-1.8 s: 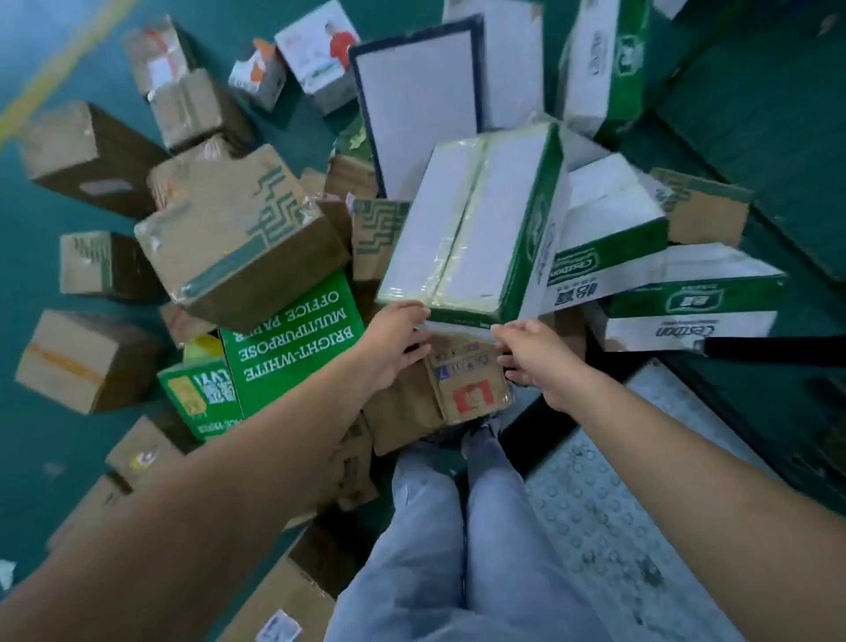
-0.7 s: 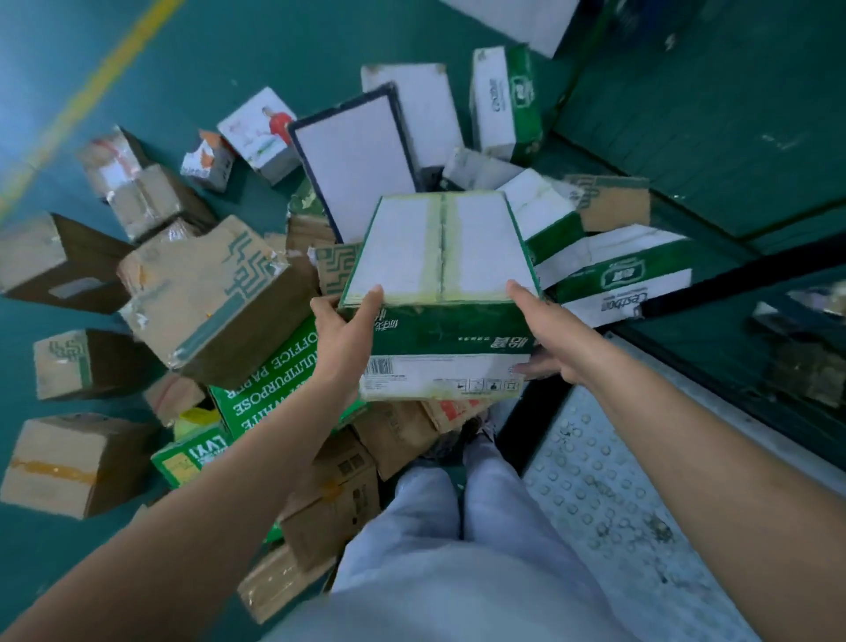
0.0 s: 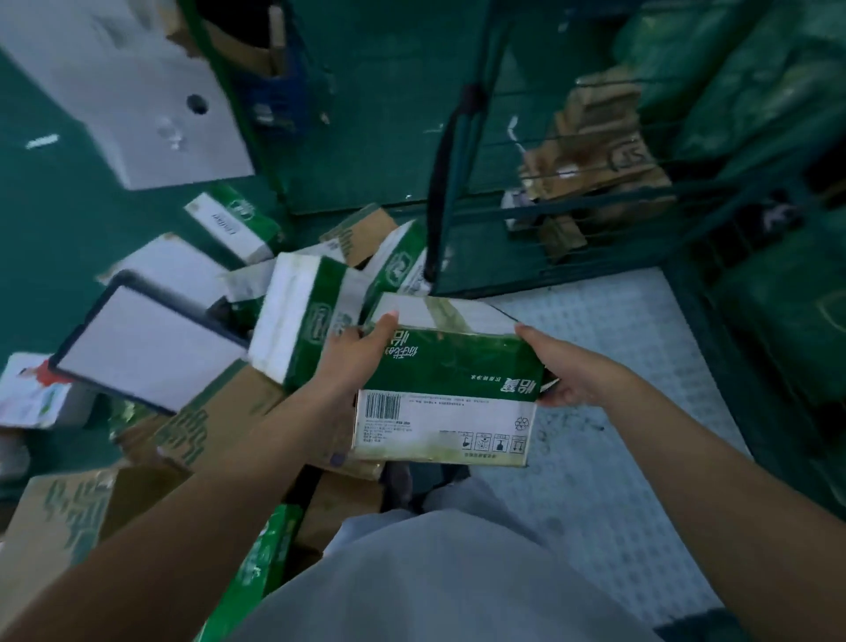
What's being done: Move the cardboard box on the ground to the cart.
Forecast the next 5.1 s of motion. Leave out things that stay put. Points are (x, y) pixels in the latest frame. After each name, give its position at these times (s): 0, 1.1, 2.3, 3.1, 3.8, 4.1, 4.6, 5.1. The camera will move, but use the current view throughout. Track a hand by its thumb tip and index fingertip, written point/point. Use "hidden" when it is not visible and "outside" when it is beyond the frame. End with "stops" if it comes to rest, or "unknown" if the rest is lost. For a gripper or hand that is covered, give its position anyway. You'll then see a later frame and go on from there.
white and green water carton with yellowish tape: (447, 381) (606, 364) (651, 314) (654, 299) stops
white and green water carton with clear tape: (304, 318) (304, 318) (304, 318) (304, 318) (304, 318) (304, 318) (317, 283) (304, 293)
left hand: (397, 303)/(367, 328) (660, 289)/(633, 277) (623, 271)/(623, 273) (614, 282)/(608, 284) (500, 315)/(505, 313) (433, 318)/(438, 319) (323, 341)/(321, 343) (290, 352)/(289, 364)
right hand: (515, 326)/(512, 372) (719, 370)/(698, 383) (644, 333)/(658, 338) (633, 318)/(631, 316) (539, 326)/(534, 323) (461, 320)/(454, 318) (362, 316)/(356, 318) (329, 265)/(339, 252)

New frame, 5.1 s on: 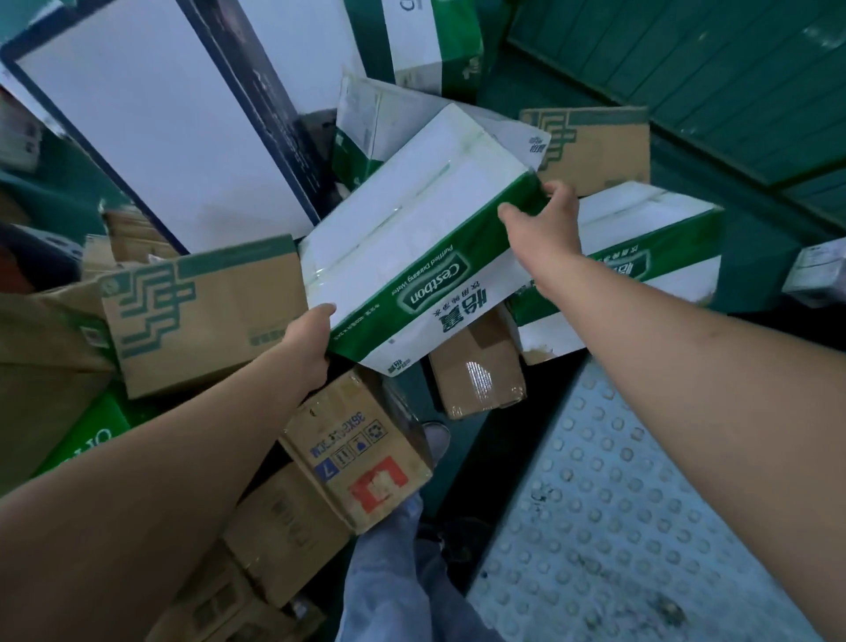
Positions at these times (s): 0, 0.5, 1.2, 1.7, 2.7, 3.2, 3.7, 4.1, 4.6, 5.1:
white and green water carton with clear tape: (423, 238) (430, 278) (502, 453) outside outside outside outside outside outside outside
left hand: (337, 311)/(327, 322) (338, 335)/(320, 351) (415, 452)/(376, 445) outside outside outside outside outside outside outside
right hand: (509, 203)/(541, 184) (530, 229)/(553, 224) (737, 622)/(696, 582) outside outside outside outside outside outside outside

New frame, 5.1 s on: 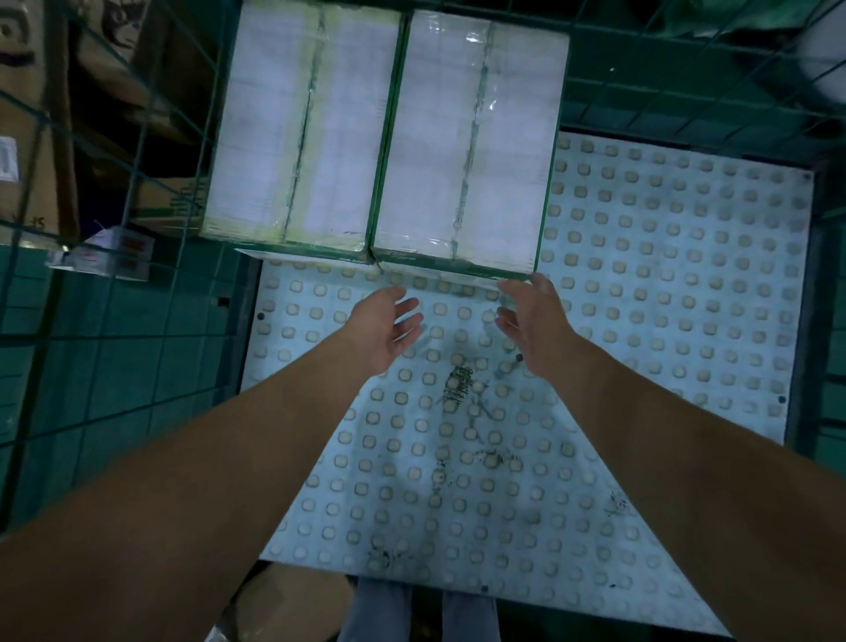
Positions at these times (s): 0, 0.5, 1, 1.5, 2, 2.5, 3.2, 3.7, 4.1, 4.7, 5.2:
white and green water carton with a scuffed corner: (102, 597) (102, 597) (102, 597) (102, 597) (102, 597) (102, 597) (89, 617) outside outside outside outside
left hand: (402, 295)/(412, 296) (332, 430)/(348, 421) outside unknown
right hand: (495, 282)/(523, 274) (441, 411)/(454, 390) outside unknown

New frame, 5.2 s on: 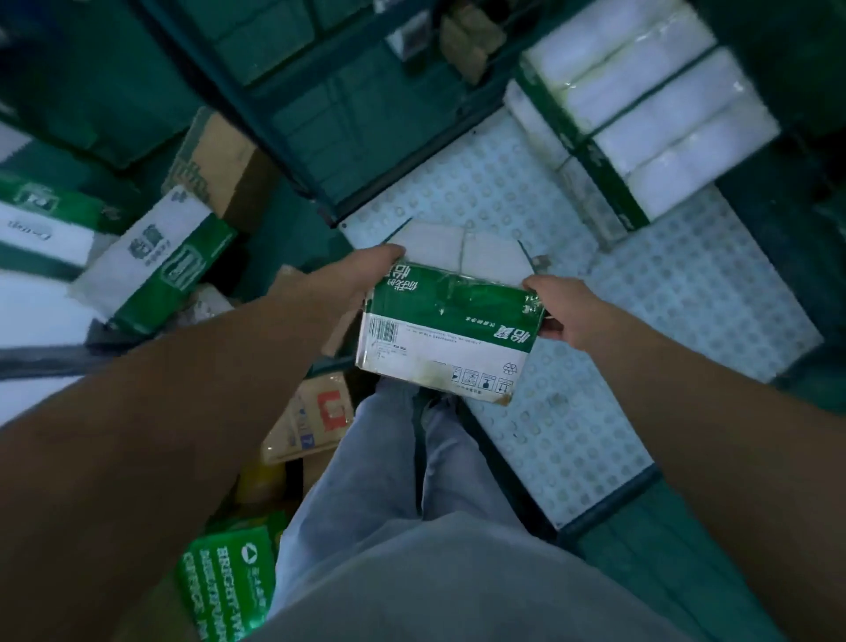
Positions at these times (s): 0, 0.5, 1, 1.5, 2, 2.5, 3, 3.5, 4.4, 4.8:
white and green water carton with a scuffed corner: (449, 311) (587, 349) (663, 340) (688, 294) (732, 246) (725, 247) (727, 230) stops
left hand: (399, 253)/(394, 277) (593, 291)/(565, 301) (666, 297)/(639, 293) (658, 280)/(653, 261) (672, 241)/(671, 200) (670, 240)/(668, 205) (652, 262)/(624, 232) (588, 251)/(542, 224) (99, 419)/(106, 407) outside/(1, 464)
right hand: (522, 287)/(522, 294) (683, 391)/(664, 408) (714, 403)/(705, 408) (691, 359)/(702, 362) (714, 306)/(734, 312) (718, 306)/(740, 316) (677, 293)/(672, 318) (620, 297)/(604, 308) (179, 377)/(194, 376) (10, 395)/(54, 385)

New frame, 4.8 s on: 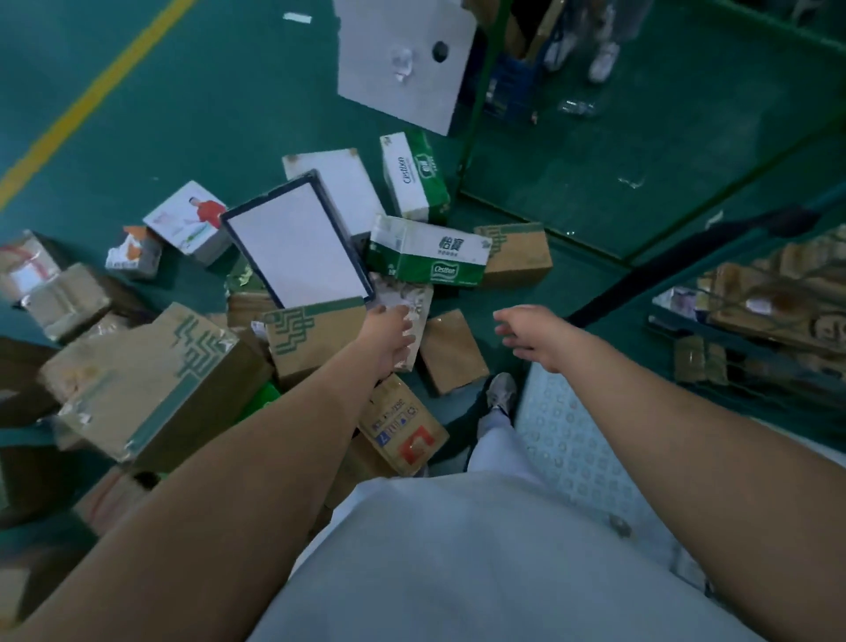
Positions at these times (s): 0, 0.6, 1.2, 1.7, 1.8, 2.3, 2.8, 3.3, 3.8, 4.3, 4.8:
white and green water carton with Cestbon printed on top: (430, 252) (430, 252) (420, 250) (421, 255) (419, 256) (415, 256) (441, 304) (460, 390) (537, 483) (564, 604) outside
left hand: (403, 314)/(403, 311) (405, 260)/(397, 264) (429, 233)/(408, 233) (425, 229)/(409, 223) (418, 231)/(402, 231) (405, 249)/(395, 261) (402, 275)/(388, 286) (440, 322)/(414, 326) (564, 445)/(531, 442) (621, 584)/(587, 570) outside
right hand: (495, 315)/(495, 323) (466, 233)/(468, 241) (479, 237)/(481, 242) (478, 232)/(477, 235) (475, 234)/(474, 239) (474, 232)/(481, 233) (498, 256)/(508, 266) (568, 353)/(570, 380) (661, 561)/(658, 580) outside outside

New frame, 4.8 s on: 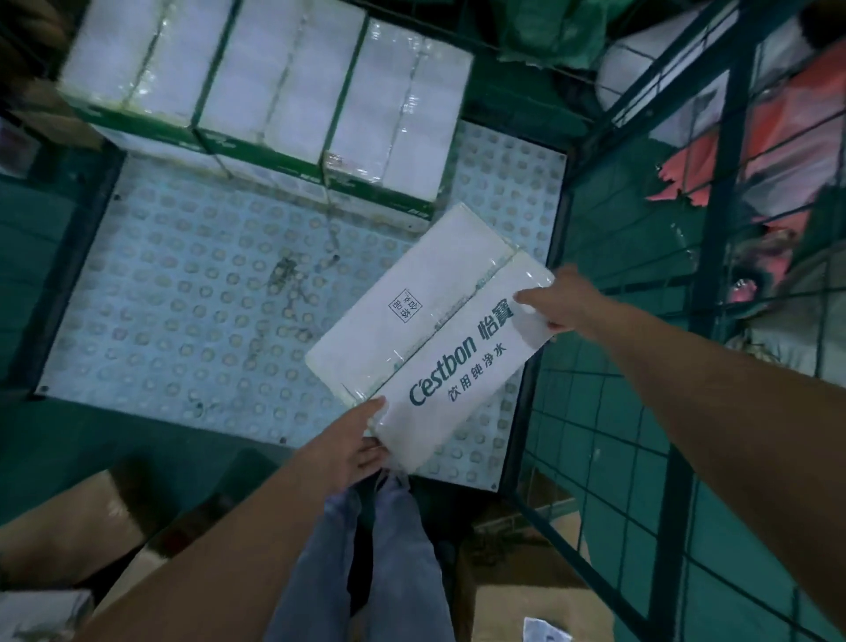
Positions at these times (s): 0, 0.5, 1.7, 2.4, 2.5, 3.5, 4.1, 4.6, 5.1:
white and green water carton with Cestbon printed on top: (430, 338) (491, 260) (497, 174) (508, 168) (508, 168) (508, 168) hidden hidden hidden
left hand: (391, 402)/(385, 425) (506, 327)/(502, 344) (472, 223)/(457, 213) (425, 245)/(408, 235) (405, 255)/(388, 245) outside outside unknown
right hand: (512, 294)/(558, 273) (593, 194)/(633, 158) (520, 238)/(540, 229) (459, 257)/(467, 261) (446, 251)/(450, 258) outside outside outside outside

